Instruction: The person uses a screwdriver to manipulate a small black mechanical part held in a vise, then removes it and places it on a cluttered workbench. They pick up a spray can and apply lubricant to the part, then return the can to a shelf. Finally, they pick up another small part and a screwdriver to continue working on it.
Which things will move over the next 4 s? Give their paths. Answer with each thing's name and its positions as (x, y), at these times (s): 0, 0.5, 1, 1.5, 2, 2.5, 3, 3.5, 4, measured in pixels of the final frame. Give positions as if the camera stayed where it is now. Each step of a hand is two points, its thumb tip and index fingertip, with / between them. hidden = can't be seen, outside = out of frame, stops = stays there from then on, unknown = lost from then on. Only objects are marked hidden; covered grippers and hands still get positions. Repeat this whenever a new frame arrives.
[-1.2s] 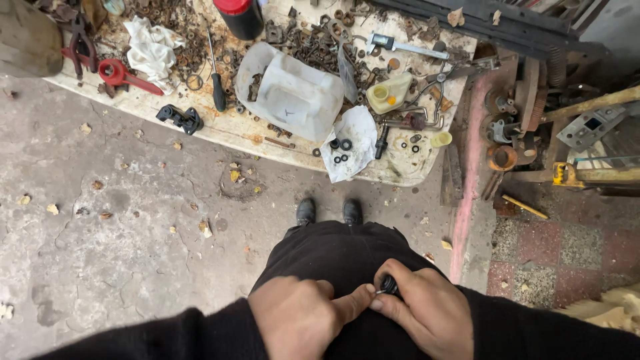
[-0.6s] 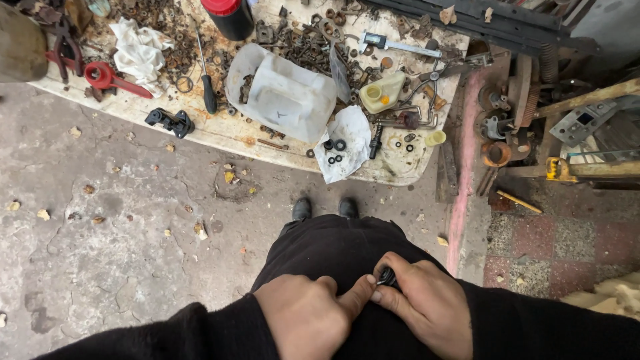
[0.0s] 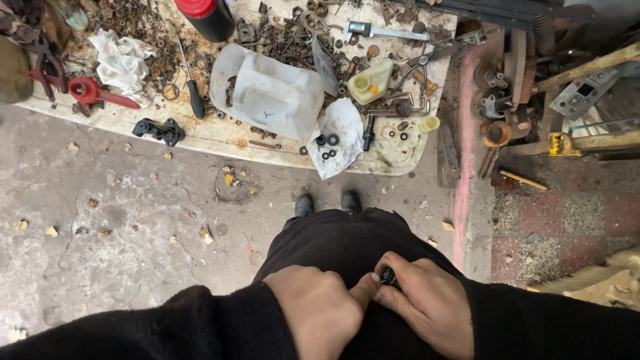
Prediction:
small black cylindrical part: (387, 275) (385, 284) (381, 304) (385, 305) (386, 301) (393, 282) (385, 295) (389, 305) (408, 319)
small thin metal screwdriver: hidden hidden hidden (372, 309) (365, 302) (369, 300) (374, 298) (380, 306) (400, 321)
left hand: (363, 287)/(343, 297) (336, 313)/(371, 294) (336, 303)/(375, 313) (349, 308)/(373, 310) (352, 306)/(370, 304) (349, 298)/(371, 279) (347, 298)/(359, 293) (367, 311)/(369, 306) (389, 327)/(376, 324)
right hand: (377, 294)/(378, 276) (373, 301)/(375, 282) (371, 324)/(372, 295) (375, 326)/(376, 300) (372, 321)/(379, 297) (373, 292)/(386, 288) (368, 314)/(376, 293) (374, 329)/(381, 304) (396, 342)/(398, 328)

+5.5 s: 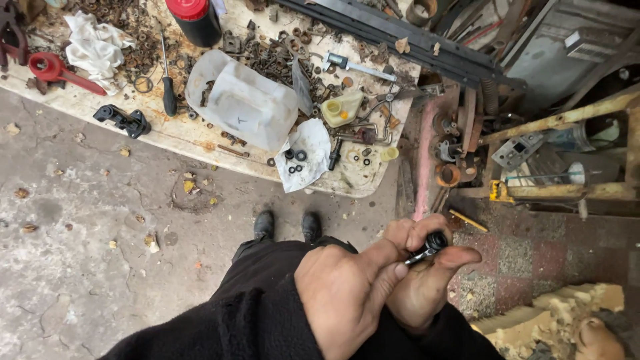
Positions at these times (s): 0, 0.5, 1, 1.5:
small black cylindrical part: (435, 242) (454, 245) (463, 261) (453, 272)
small thin metal screwdriver: (415, 259) (434, 265) (443, 279) (429, 280)
left hand: (401, 274)/(404, 265) (421, 283)/(417, 278) (428, 294)/(413, 288) (413, 286)/(386, 289)
right hand: (477, 260)/(415, 246) (494, 269)/(430, 246) (506, 290)/(439, 257) (457, 285)/(428, 269)

